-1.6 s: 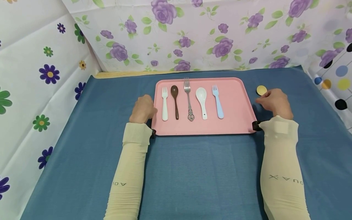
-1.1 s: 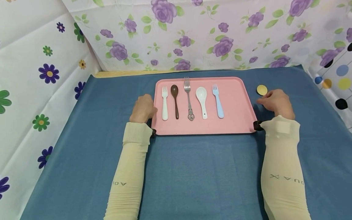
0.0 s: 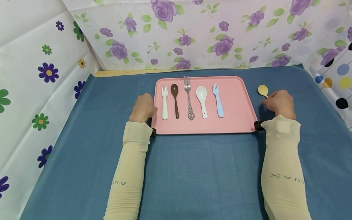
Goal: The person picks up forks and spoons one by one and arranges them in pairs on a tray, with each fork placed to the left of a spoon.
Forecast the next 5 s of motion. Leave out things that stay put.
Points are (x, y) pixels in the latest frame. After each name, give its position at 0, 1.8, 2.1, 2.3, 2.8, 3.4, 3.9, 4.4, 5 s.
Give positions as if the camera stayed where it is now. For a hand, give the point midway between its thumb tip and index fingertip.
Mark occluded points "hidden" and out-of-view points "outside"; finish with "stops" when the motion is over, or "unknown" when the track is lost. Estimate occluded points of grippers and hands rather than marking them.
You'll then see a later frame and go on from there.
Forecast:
yellow long-handled spoon: (266, 96) hidden hidden (266, 99) (264, 99) (262, 97) (259, 97) (258, 97) (256, 96)

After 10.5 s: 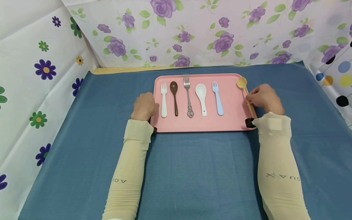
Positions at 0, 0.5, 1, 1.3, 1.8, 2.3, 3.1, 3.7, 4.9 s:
yellow long-handled spoon: (245, 94) (241, 95) (239, 95) (238, 95) stops
right hand: (244, 99) (242, 100) (240, 100) (239, 100) (238, 101) (239, 102) (237, 107) stops

